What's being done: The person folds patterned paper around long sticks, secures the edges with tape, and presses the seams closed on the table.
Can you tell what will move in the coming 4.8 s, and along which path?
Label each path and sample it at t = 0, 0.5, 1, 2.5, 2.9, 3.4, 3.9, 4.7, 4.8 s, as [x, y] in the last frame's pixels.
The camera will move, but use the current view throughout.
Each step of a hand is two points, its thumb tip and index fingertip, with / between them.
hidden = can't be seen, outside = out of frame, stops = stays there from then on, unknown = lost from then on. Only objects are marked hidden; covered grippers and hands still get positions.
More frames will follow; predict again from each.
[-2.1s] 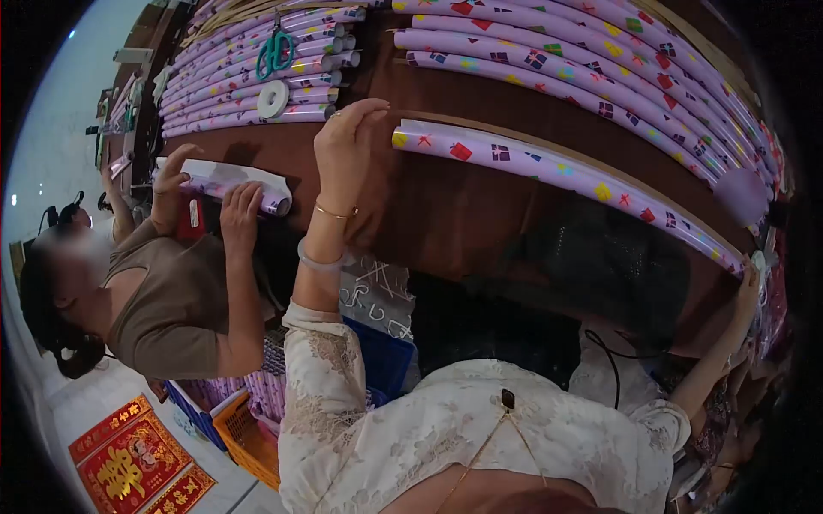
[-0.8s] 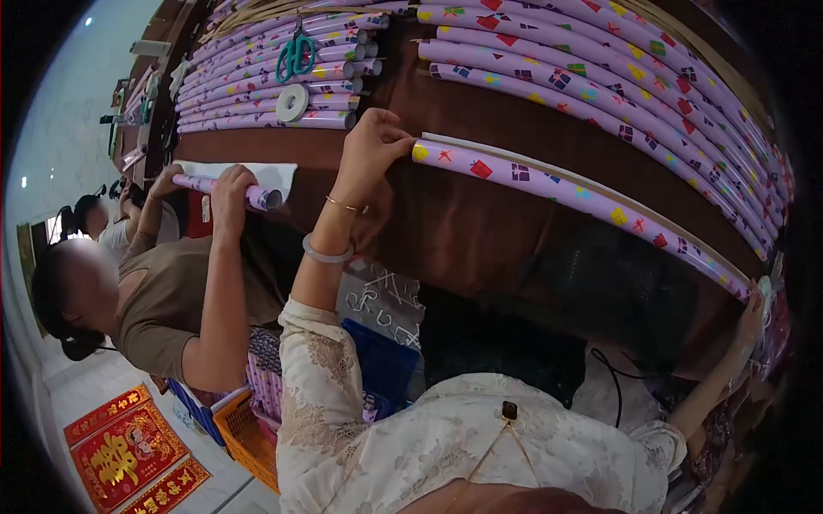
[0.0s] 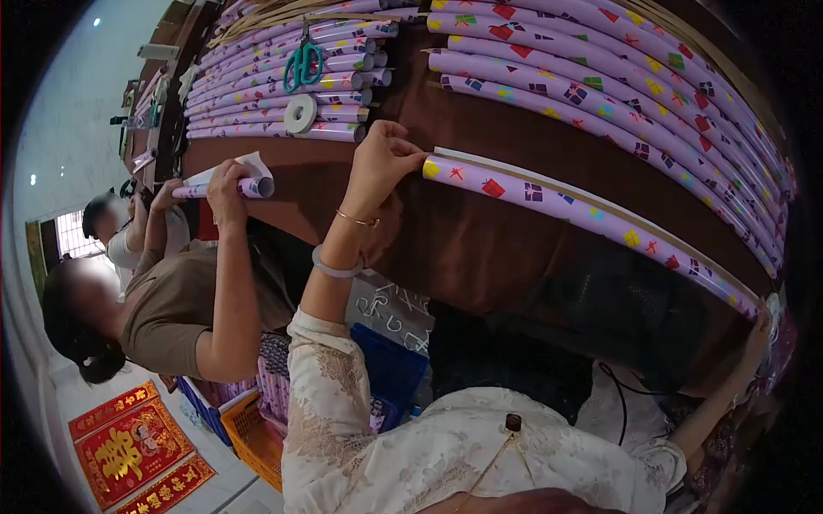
purple patterned paper roll: [613, 227] [613, 230] [617, 235] [622, 237] [623, 237] [637, 248] [628, 241] stops
long flat brown stick: [619, 215] [619, 217] [622, 220] [627, 221] [630, 222] [645, 231] [633, 226] stops
left hand: [425, 156]/[402, 135] [421, 153]/[407, 134] [416, 151]/[403, 132] [419, 153]/[421, 147] [414, 155]/[416, 147] [416, 160]/[427, 149] stops

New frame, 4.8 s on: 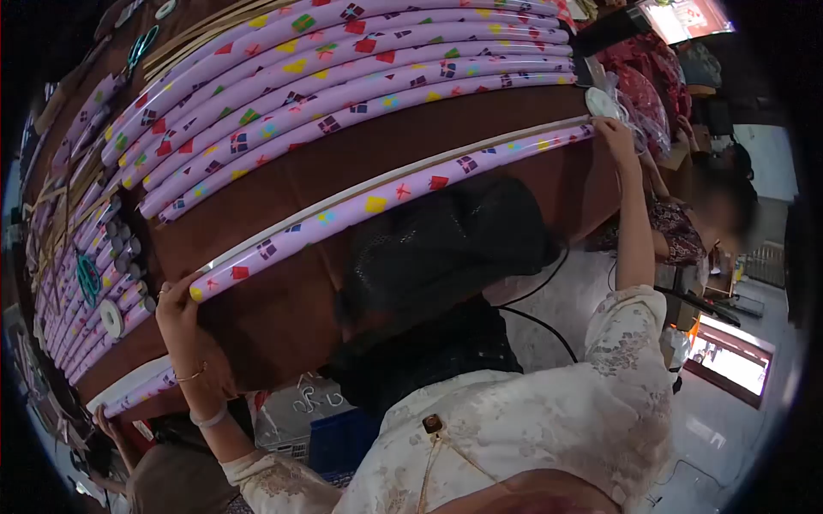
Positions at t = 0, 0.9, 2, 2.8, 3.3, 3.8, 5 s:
purple patterned paper roll: [385, 200] [385, 202] [383, 206] [388, 205] [386, 204] [385, 203] [369, 176]
right hand: [596, 121]/[593, 120] [598, 120]/[592, 116] [597, 123]/[593, 118] [600, 127]/[595, 120] [600, 125]/[593, 116] [597, 121]/[593, 117] [579, 100]/[578, 94]

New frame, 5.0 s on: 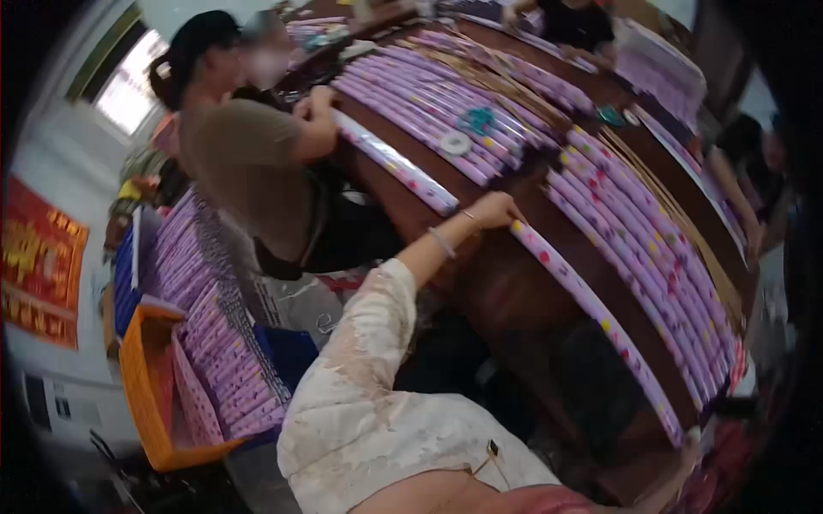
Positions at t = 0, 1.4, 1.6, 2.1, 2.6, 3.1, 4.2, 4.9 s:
purple patterned paper roll: [604, 323] [618, 348] [616, 348] [612, 344] [602, 334] [605, 328] [620, 348] [629, 349]
left hand: [511, 223]/[523, 221] [505, 223]/[522, 222] [506, 222]/[523, 221] [505, 222]/[521, 215] [507, 216]/[504, 206] [510, 219]/[507, 211] [546, 275]/[565, 262] [543, 259]/[552, 254]
right hand: [687, 429]/[690, 428] [680, 443]/[683, 438] [679, 442]/[681, 440] [679, 440]/[681, 440] [681, 442]/[681, 442] [687, 441]/[685, 445] [655, 419]/[669, 411] [655, 408]/[669, 404]

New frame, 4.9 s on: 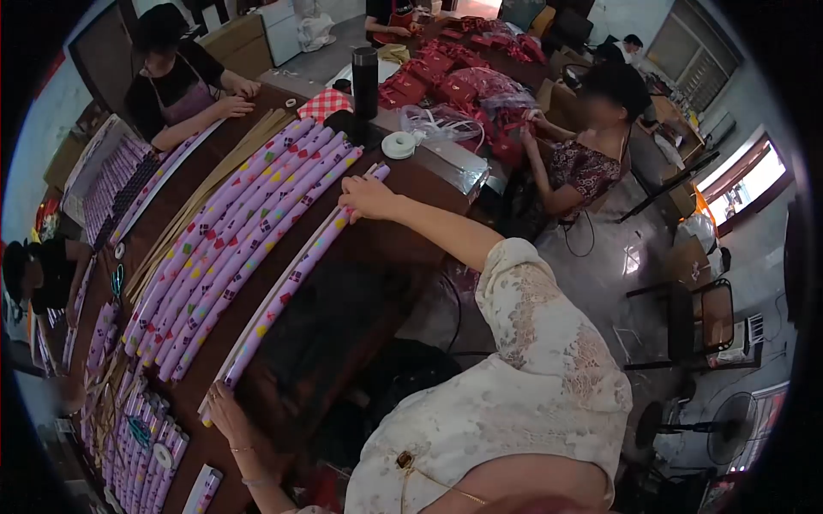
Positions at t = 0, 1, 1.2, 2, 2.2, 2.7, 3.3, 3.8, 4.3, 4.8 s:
purple patterned paper roll: [288, 285] [274, 313] [271, 314] [280, 303] [281, 300] [281, 296] [274, 290] [275, 292] [273, 285] [275, 283]
left hand: [226, 392]/[220, 385] [231, 395]/[219, 389] [230, 394]/[218, 388] [232, 395]/[218, 386] [230, 395]/[217, 386] [230, 396]/[210, 379] [225, 379]/[202, 368] [225, 381]/[210, 373] [217, 373]/[209, 374] [218, 374]/[209, 375]
right hand: [353, 222]/[346, 206] [352, 222]/[344, 208] [351, 218]/[343, 204] [355, 222]/[346, 207] [353, 225]/[347, 207] [348, 234]/[343, 206] [338, 229]/[320, 204] [342, 221]/[329, 211] [315, 255]/[290, 249] [378, 182]/[367, 163]

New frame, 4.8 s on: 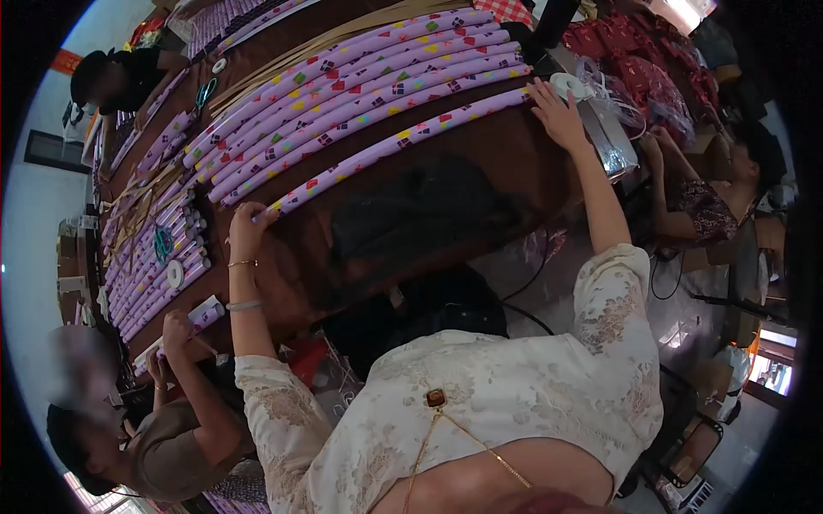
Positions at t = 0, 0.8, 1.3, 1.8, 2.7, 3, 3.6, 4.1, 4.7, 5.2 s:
purple patterned paper roll: [383, 149] [373, 153] [363, 154] [363, 158] [367, 151] [367, 152] [362, 154] [370, 150] [366, 136] [353, 136]
left hand: [274, 214]/[264, 211] [275, 212]/[264, 210] [274, 214]/[263, 212] [277, 211]/[265, 210] [351, 187]/[351, 154] [300, 223]/[281, 194] [253, 245]/[223, 241] [255, 241]/[227, 238] [260, 225]/[239, 213] [259, 217]/[233, 212]
right hand: [535, 109]/[532, 85] [457, 133]/[437, 112] [366, 174]/[330, 173] [437, 140]/[405, 132] [513, 116]/[502, 94] [513, 116]/[504, 94] [513, 118]/[503, 95] [538, 102]/[544, 99] [522, 112]/[519, 95] [535, 101]/[534, 90]

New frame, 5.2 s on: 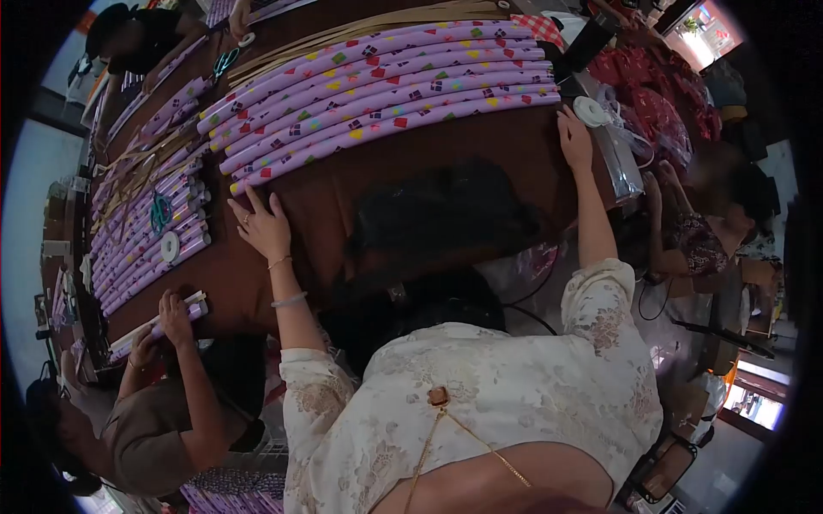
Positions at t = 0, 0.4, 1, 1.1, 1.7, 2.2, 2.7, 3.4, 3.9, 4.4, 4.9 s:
purple patterned paper roll: hidden hidden hidden hidden hidden hidden hidden hidden [393, 503] [398, 501] [352, 507]
right hand: [559, 120]/[559, 110] [564, 123]/[564, 114] [564, 122]/[565, 115] [564, 123]/[565, 115] [564, 122]/[566, 114] [562, 121]/[564, 113] [552, 112]/[558, 106] [408, 132]/[396, 116] [345, 184]/[329, 171] [306, 236]/[287, 238] [295, 407]/[284, 410]

